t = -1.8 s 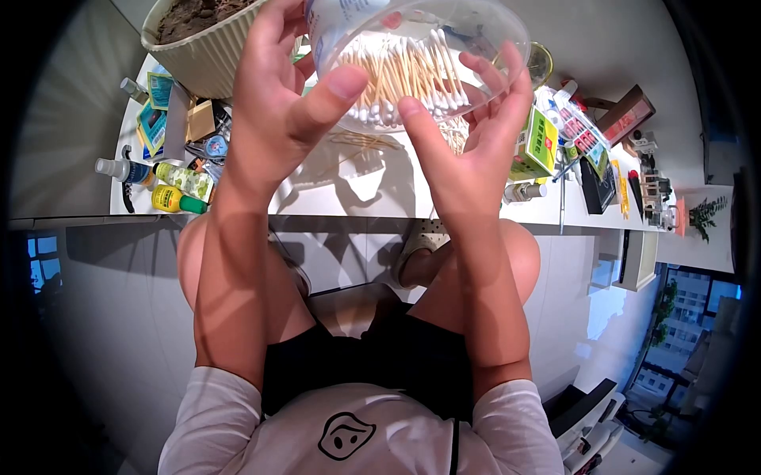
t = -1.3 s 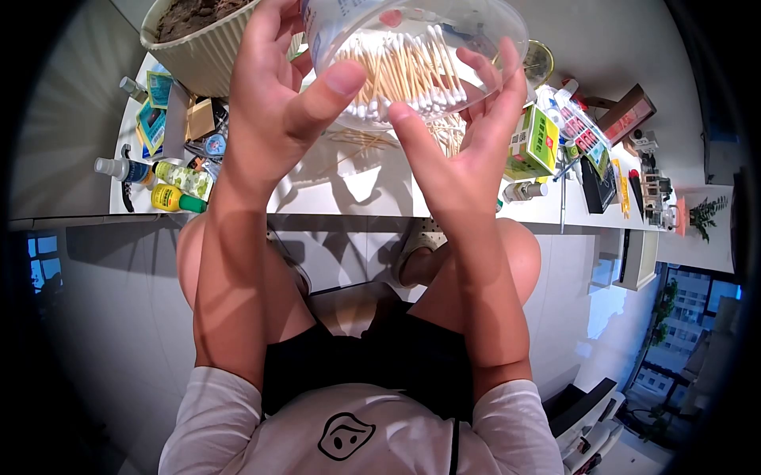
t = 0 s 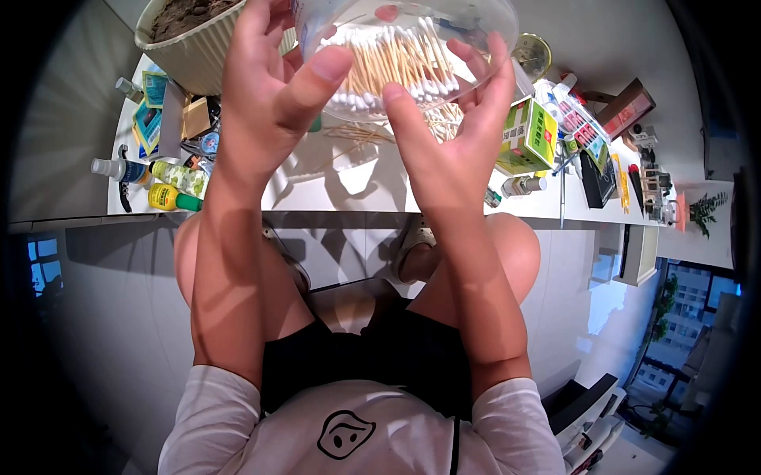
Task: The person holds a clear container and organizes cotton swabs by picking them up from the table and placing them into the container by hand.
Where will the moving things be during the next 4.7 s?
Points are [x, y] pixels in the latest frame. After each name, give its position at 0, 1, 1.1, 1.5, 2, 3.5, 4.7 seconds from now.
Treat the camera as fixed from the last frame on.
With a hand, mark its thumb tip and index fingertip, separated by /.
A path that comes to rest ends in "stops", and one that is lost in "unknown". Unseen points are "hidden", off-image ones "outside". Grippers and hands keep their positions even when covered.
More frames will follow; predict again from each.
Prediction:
clear plastic cotton swab container: [402, 50] [403, 48] [401, 48] [400, 48] [399, 46] [381, 38] [366, 33]
left hand: [323, 48]/outside [322, 48]/outside [322, 45]/outside [313, 43]/outside [308, 42]/outside [328, 58]/outside [296, 45]/outside
right hand: [387, 91]/[492, 37] [364, 101]/[489, 35] [360, 102]/[486, 34] [358, 109]/[490, 34] [411, 110]/[456, 87] [424, 116]/[430, 87] [438, 112]/[442, 108]

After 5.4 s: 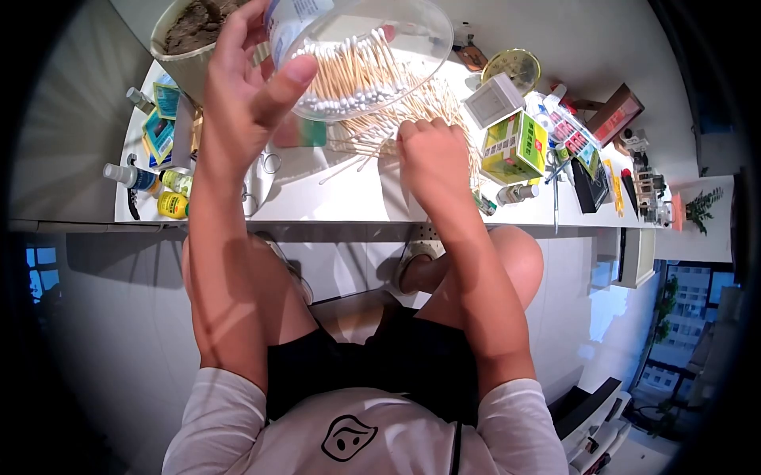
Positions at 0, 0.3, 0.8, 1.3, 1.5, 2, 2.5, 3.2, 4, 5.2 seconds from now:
clear plastic cotton swab container: [357, 50] [353, 48] [383, 63] [361, 50] [365, 42] [362, 36] [367, 43] [362, 44] [369, 51] [358, 38]
wooden cotton swab: hidden [430, 128] [412, 89] hidden hidden hidden hidden hidden hidden hidden
wooden cotton swab: hidden [389, 179] [389, 179] [389, 179] [381, 174] [398, 81] hidden hidden hidden hidden
wooden cotton swab: hidden hidden hidden hidden hidden hidden hidden [367, 151] [415, 77] hidden
left hand: [301, 61]/[275, 2] [299, 63]/[275, 4] [340, 89]/[298, 12] [314, 66]/[276, 4] [303, 54]/[278, 3] [307, 46]/outside [319, 61]/[282, 2] [309, 59]/[281, 3] [338, 81]/[292, 6] [311, 50]/outside
right hand: [404, 141]/[408, 141] [459, 136]/[456, 134] [434, 118]/[442, 113] [406, 169]/[407, 171] [399, 168]/[396, 166] [425, 128]/[425, 114] [469, 86]/[447, 70] [388, 150]/[390, 148] [448, 125]/[449, 105] [370, 154]/[374, 147]

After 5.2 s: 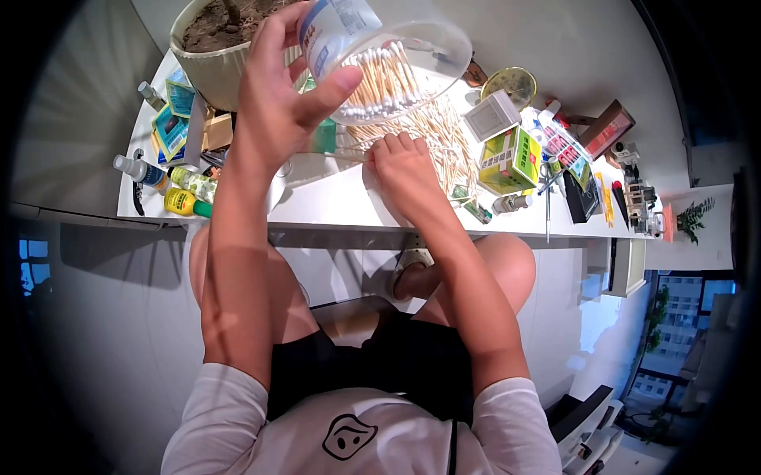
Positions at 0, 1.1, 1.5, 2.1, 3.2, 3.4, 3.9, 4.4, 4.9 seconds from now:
clear plastic cotton swab container: [383, 55] [373, 54] [366, 51] [370, 58] [360, 60] [353, 54] [365, 56] [360, 54] [346, 46]
wooden cotton swab: [346, 173] [346, 173] [346, 173] [462, 91] hidden hidden hidden hidden hidden
wooden cotton swab: hidden hidden hidden hidden [397, 139] [440, 129] hidden hidden hidden
wooden cotton swab: hidden hidden hidden hidden [360, 187] [360, 187] [360, 187] [353, 180] [430, 107]
left hand: [345, 63]/[304, 9] [343, 68]/[300, 12] [335, 62]/[298, 9] [326, 65]/[295, 12] [328, 74]/[290, 18] [322, 63]/[283, 14] [325, 62]/[296, 12] [318, 54]/[292, 8] [299, 49]/[271, 8]
right hand: [376, 162]/[381, 156] [405, 142]/[415, 149] [362, 173]/[364, 167] [473, 100]/[478, 103] [416, 140]/[417, 138] [474, 136]/[473, 132] [425, 132]/[435, 132] [371, 181]/[371, 176] [455, 137]/[457, 127]

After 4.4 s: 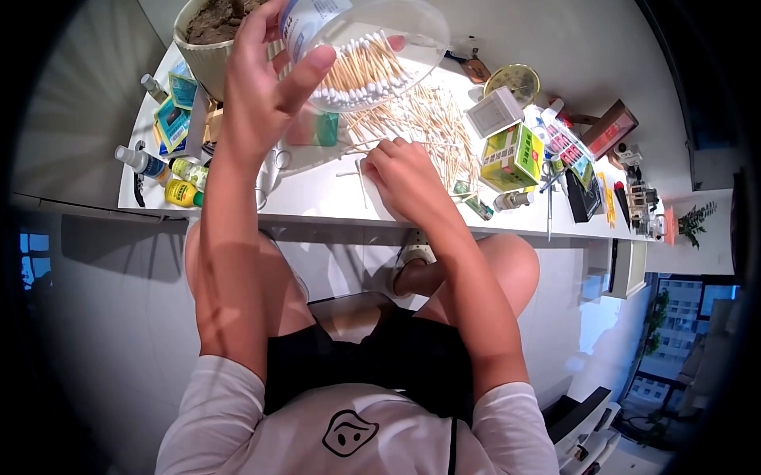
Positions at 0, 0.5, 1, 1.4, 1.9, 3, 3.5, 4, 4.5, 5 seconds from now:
clear plastic cotton swab container: [363, 45] [349, 37] [357, 42] [367, 41] [377, 40] [361, 43] [361, 43] [352, 37] [370, 47] [371, 49]
wooden cotton swab: [354, 173] [432, 99] hidden hidden hidden hidden hidden hidden hidden hidden
wooden cotton swab: hidden hidden hidden [391, 178] [412, 49] hidden hidden hidden hidden hidden
wooden cotton swab: hidden hidden hidden hidden hidden hidden [360, 157] [404, 109] [430, 80] hidden
left hand: [320, 44]/[296, 1] [302, 38]/[275, 0] [312, 38]/[285, 0] [320, 37]/outside [332, 55]/outside [317, 46]/[286, 0] [320, 46]/[289, 1] [311, 40]/[279, 1] [331, 53]/[301, 4] [318, 51]/[300, 4]
right hand: [372, 175]/[372, 170] [458, 130]/[459, 120] [450, 149]/[444, 133] [402, 170]/[401, 165] [421, 94]/[420, 67] [406, 149]/[409, 150] [386, 171]/[389, 164] [413, 124]/[414, 113] [427, 93]/[444, 65] [377, 144]/[379, 141]

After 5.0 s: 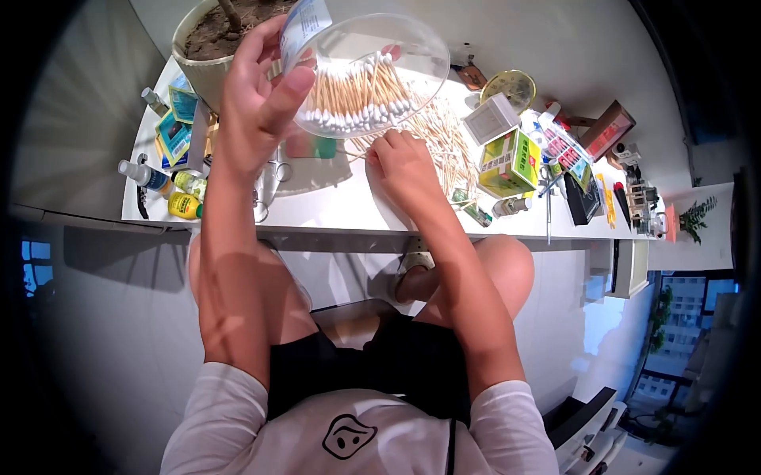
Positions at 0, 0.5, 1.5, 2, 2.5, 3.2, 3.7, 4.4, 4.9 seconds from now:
clear plastic cotton swab container: [364, 65] [347, 58] [371, 66] [366, 67] [374, 71] [374, 74] [374, 77] stops
wooden cotton swab: [354, 154] [446, 148] [371, 85] [360, 81] [365, 81] [368, 88] hidden hidden hidden
left hand: [312, 72]/[294, 20] [291, 60]/[276, 17] [321, 75]/[295, 21] [319, 75]/[291, 22] [336, 86]/[302, 19] [350, 91]/[308, 24] [344, 86]/[309, 24] stops
right hand: [374, 155]/[377, 152] [465, 162]/[482, 161] [405, 117]/[408, 101] [397, 123]/[395, 99] [394, 108]/[403, 96] [388, 106]/[394, 97] [375, 116]/[387, 117] [367, 130]/[375, 126] [384, 105]/[390, 106]

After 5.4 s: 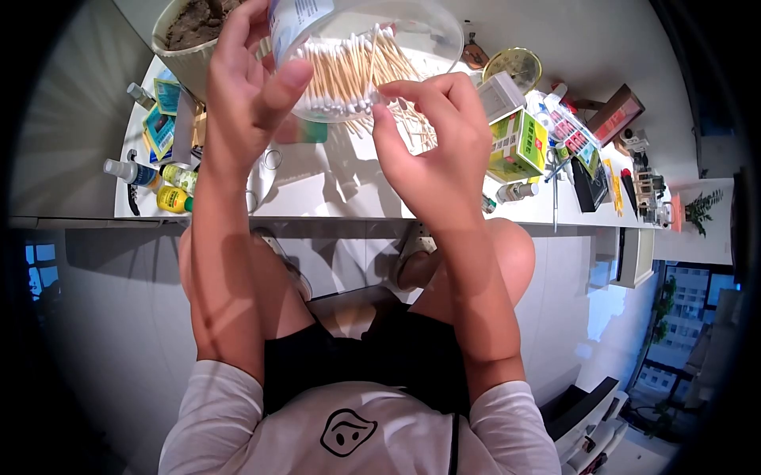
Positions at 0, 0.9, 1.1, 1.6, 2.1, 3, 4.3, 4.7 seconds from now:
wooden cotton swab: hidden hidden hidden hidden hidden hidden [419, 100] [455, 94]
left hand: [299, 61]/outside [314, 73]/outside [318, 73]/outside [349, 91]/[301, 4] [345, 81]/outside [330, 67]/[297, 1] [311, 73]/[281, 1] [327, 79]/[293, 1]
right hand: [388, 112]/[390, 100] [381, 105]/[391, 100] [379, 103]/[388, 98] [374, 116]/[380, 99] [385, 90]/[395, 89] [379, 62]/[399, 73] [439, 130]/[445, 121] [488, 93]/[471, 108]

